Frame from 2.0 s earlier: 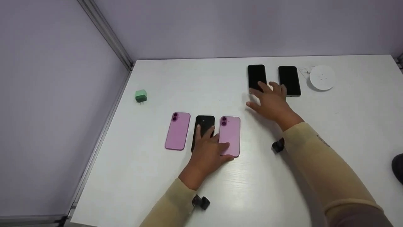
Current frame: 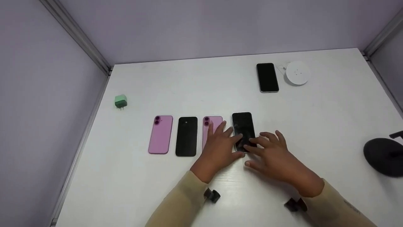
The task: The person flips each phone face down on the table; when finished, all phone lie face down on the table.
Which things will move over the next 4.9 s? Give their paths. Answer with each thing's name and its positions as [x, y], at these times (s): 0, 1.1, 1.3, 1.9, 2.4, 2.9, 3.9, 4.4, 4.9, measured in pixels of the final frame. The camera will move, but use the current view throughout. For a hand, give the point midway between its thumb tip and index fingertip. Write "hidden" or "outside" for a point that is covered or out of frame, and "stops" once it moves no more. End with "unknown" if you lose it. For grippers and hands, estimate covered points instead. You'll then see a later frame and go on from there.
right hand: [245, 153] [251, 124] [251, 124] [251, 124] [251, 118] [250, 117] [241, 119] stops

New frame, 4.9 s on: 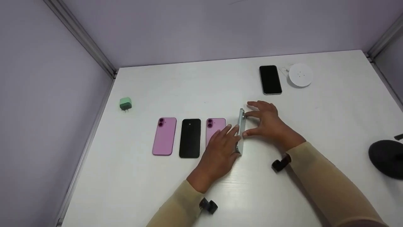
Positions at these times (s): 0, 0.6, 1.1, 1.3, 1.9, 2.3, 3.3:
left hand: [240, 143] [240, 144] [241, 147] [241, 149] [243, 150] stops
right hand: [244, 124] [246, 127] [248, 127] [248, 127] [249, 127] [250, 126] [259, 92]

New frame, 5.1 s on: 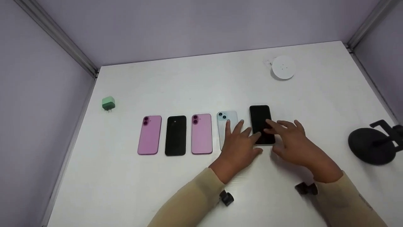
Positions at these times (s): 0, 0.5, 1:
right hand: [271, 132] [269, 126] [268, 114]

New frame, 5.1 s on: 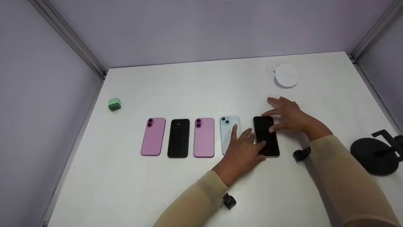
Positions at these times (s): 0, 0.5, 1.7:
left hand: [265, 148] [263, 148] [262, 141]

